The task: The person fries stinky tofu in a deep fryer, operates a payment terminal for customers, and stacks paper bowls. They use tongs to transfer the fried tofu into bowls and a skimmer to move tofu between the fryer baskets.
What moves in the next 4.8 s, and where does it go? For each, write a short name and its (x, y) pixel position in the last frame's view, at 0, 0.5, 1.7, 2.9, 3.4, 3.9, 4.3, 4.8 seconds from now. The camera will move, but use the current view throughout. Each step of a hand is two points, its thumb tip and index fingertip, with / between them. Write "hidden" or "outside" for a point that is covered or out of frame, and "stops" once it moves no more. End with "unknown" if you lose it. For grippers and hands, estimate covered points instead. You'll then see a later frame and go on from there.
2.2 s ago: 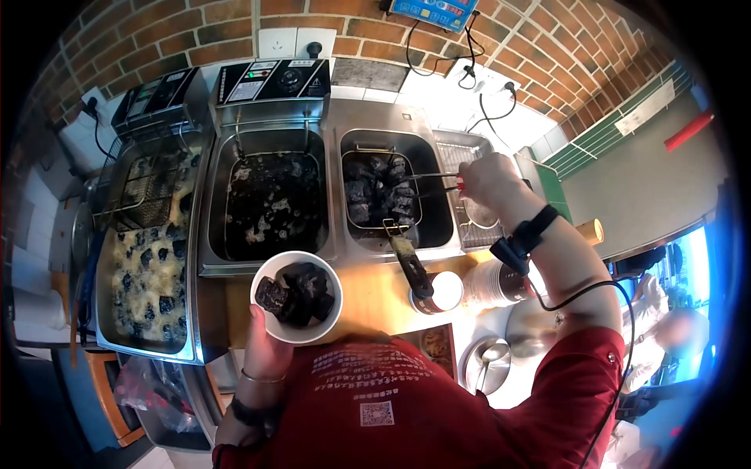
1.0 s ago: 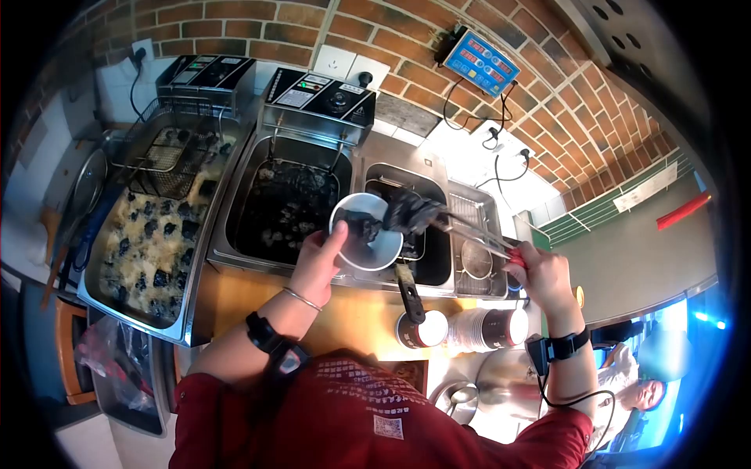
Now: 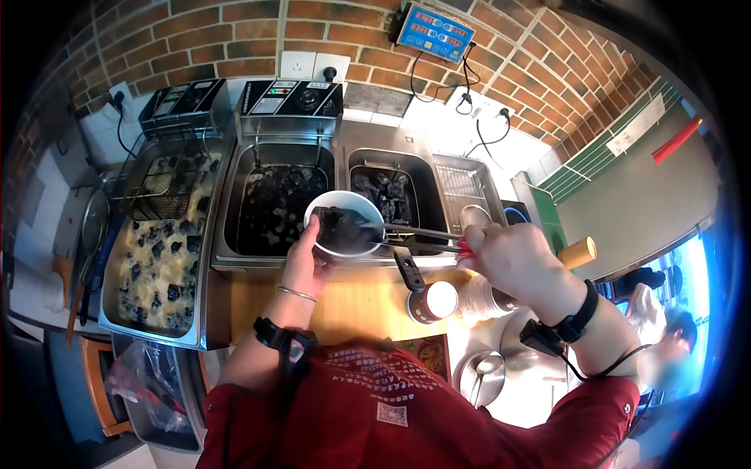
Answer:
metal tongs with red handle: (417, 238) (435, 228) (418, 182) (423, 215) (426, 219) (431, 221) (427, 219) (433, 216)
paper bowl with white inside: (344, 225) (353, 223) (331, 233) (359, 204) (359, 209) (370, 214) (369, 214) (365, 209)
left hand: (312, 213)/(327, 219) (317, 211)/(336, 214) (290, 230)/(315, 222) (326, 196)/(343, 198) (320, 197)/(339, 200) (334, 197)/(349, 203) (336, 196)/(352, 205) (333, 187)/(353, 197)
right hand: (476, 258)/(485, 239) (499, 244)/(509, 222) (431, 193)/(444, 189) (462, 239)/(479, 229) (467, 244)/(485, 233) stops

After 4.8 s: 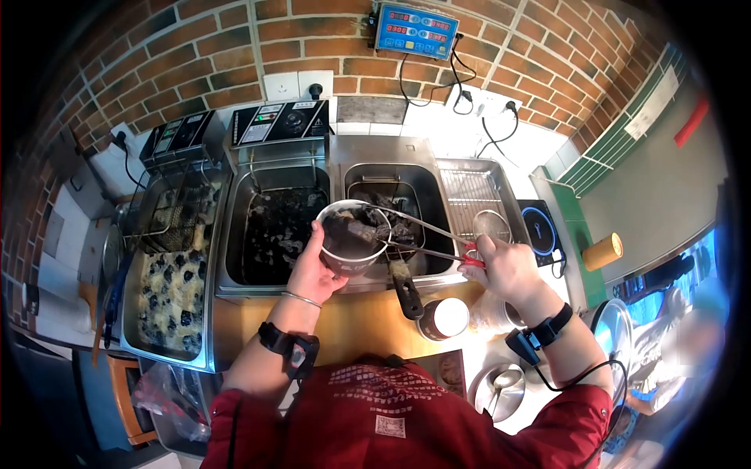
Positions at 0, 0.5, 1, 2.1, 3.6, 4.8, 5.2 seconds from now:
metal tongs with red handle: (425, 238) (450, 223) (425, 237) (444, 235) (414, 357) outside outside
paper bowl with white inside: (352, 236) (356, 220) (356, 224) (351, 213) (369, 324) outside outside
left hand: (314, 217)/(341, 222) (324, 208)/(343, 215) (333, 217)/(338, 222) (313, 201)/(344, 204) (333, 305)/(363, 313) (516, 464)/outside (515, 461)/(509, 467)
right hand: (466, 267)/(488, 249) (477, 263)/(491, 251) (460, 256)/(479, 248) (485, 271)/(509, 262) (466, 383)/(484, 370) outside outside

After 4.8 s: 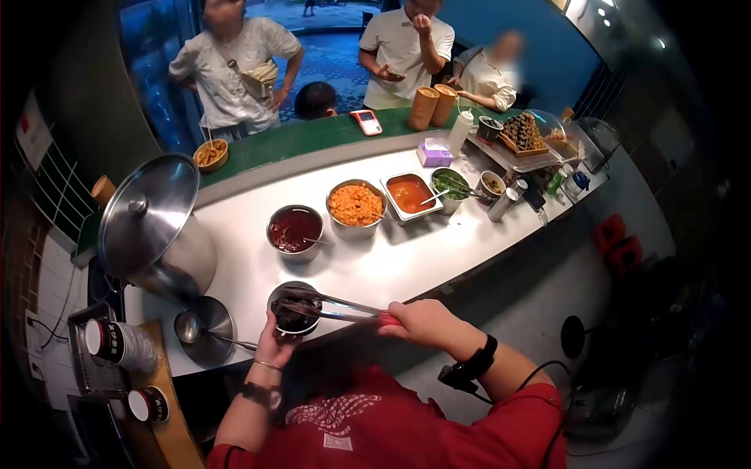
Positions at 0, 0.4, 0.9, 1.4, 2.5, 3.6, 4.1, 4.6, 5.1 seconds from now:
metal tongs with red handle: (340, 308) (375, 308) (343, 312) (323, 304) (323, 283) (336, 297) (296, 304) (188, 357) (124, 379)
paper bowl with white inside: (295, 308) (306, 294) stops
left hand: (264, 308)/(287, 304) (283, 291)/(302, 287) (270, 294)/(295, 290) (277, 299)/(299, 299) (278, 297)/(296, 294) (248, 321)/(263, 319) (212, 349)/(217, 340) (154, 412)/(147, 413) (143, 413)/(138, 413)
right hand: (382, 329)/(395, 315) (406, 333)/(421, 328) (379, 328)/(391, 318) (348, 306)/(364, 298) (349, 295)/(366, 289) (368, 316)/(383, 312) (333, 331)/(344, 326) (217, 380)/(225, 369) (153, 404)/(165, 390)

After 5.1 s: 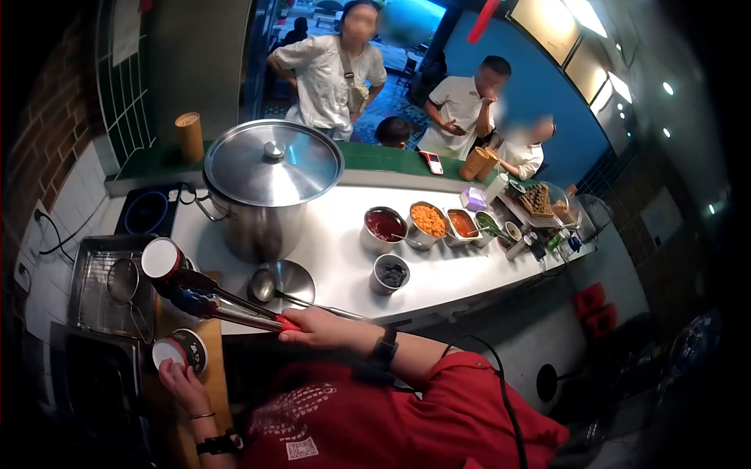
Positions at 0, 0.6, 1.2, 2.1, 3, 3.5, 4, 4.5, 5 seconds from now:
metal tongs with red handle: (229, 307) (167, 310) (182, 286) (175, 253) hidden hidden (91, 387) (73, 352) (70, 398)
paper bowl with white inside: hidden hidden (203, 395) (201, 363) outside outside outside (109, 463) (94, 439)
short stack of paper bowls: (180, 353) (193, 369) (202, 343) hidden (194, 357) stops
left hand: (186, 366)/(180, 365) (186, 388)/(183, 390) (216, 412)/(215, 425) (238, 376)/(178, 390) outside outside outside outside (104, 461)/(103, 453)
right hand: (279, 336)/(286, 325) (209, 353)/(197, 338) (244, 311)/(228, 293) (221, 331)/(219, 323) (95, 371)/(86, 349) (83, 378)/(78, 369) (91, 367)/(86, 351) (79, 331)/(78, 316) (65, 366)/(52, 344)

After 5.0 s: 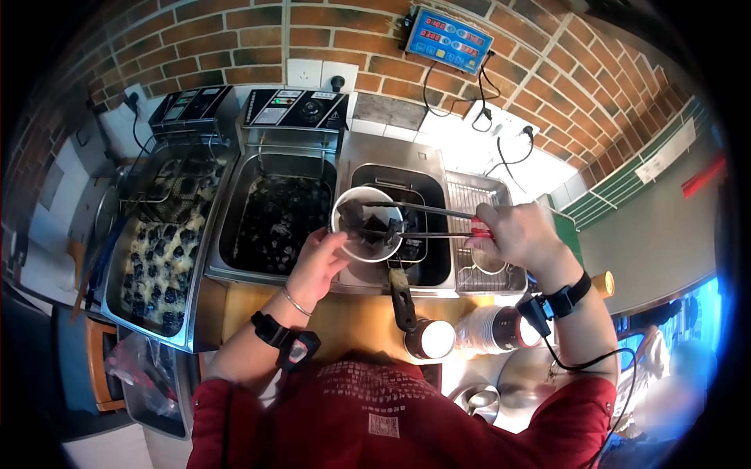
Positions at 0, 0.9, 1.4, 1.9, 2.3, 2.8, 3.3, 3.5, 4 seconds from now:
metal tongs with red handle: (428, 222) (402, 248) (430, 230) (443, 208) (409, 191) (411, 207) (446, 204) (416, 230) (410, 229)
paper bowl with white inside: (367, 224) (369, 244) (331, 224) (313, 209) (314, 230) (313, 236) (333, 213) (361, 225) (350, 223)
left hand: (342, 231)/(345, 224) (341, 250)/(350, 239) (305, 226)/(326, 227) (287, 218)/(306, 215) (281, 241)/(302, 229) (282, 247)/(302, 236) (312, 225)/(315, 221) (337, 231)/(337, 227) (323, 229)/(333, 234)
right hand: (474, 239)/(491, 218) (448, 260)/(457, 251) (489, 253)/(509, 235) (481, 227)/(495, 205) (427, 211)/(432, 193) (431, 213)/(435, 211) (485, 227)/(500, 218) (465, 241)/(480, 229) (458, 253)/(476, 235)

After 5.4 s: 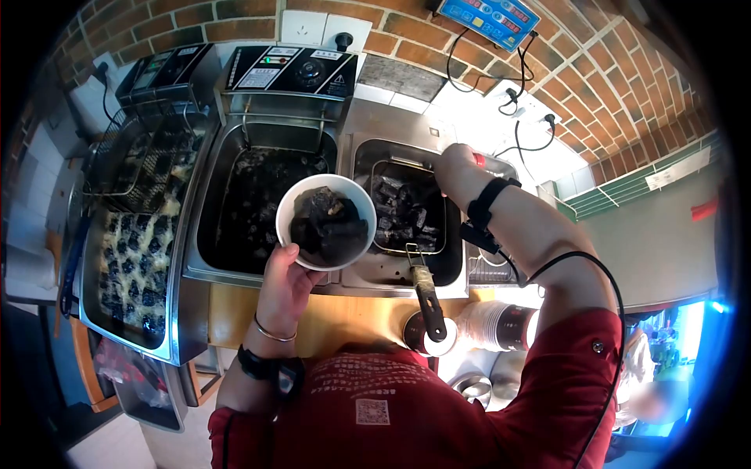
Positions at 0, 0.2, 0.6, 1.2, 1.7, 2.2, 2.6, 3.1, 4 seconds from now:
metal tongs with red handle: (422, 172) (430, 186) (458, 188) (432, 247) (471, 233) (432, 193) (429, 196) (434, 256) (541, 452)
paper bowl with white inside: (326, 222) (324, 224) (331, 210) (376, 231) (360, 218) (323, 221) (322, 230) (373, 232) (494, 376)
left hand: (288, 240)/(307, 221) (286, 243)/(306, 226) (301, 230)/(316, 220) (342, 246)/(352, 233) (326, 231)/(338, 220) (290, 241)/(308, 221) (288, 249)/(307, 229) (340, 244)/(345, 250) (469, 384)/(476, 366)
right hand: (446, 188)/(452, 171) (455, 185)/(456, 181) (495, 208)/(507, 202) (476, 275)/(495, 260) (517, 263)/(536, 244) (455, 210)/(473, 199) (453, 213)/(464, 209) (497, 290)/(518, 280) (564, 468)/(576, 464)

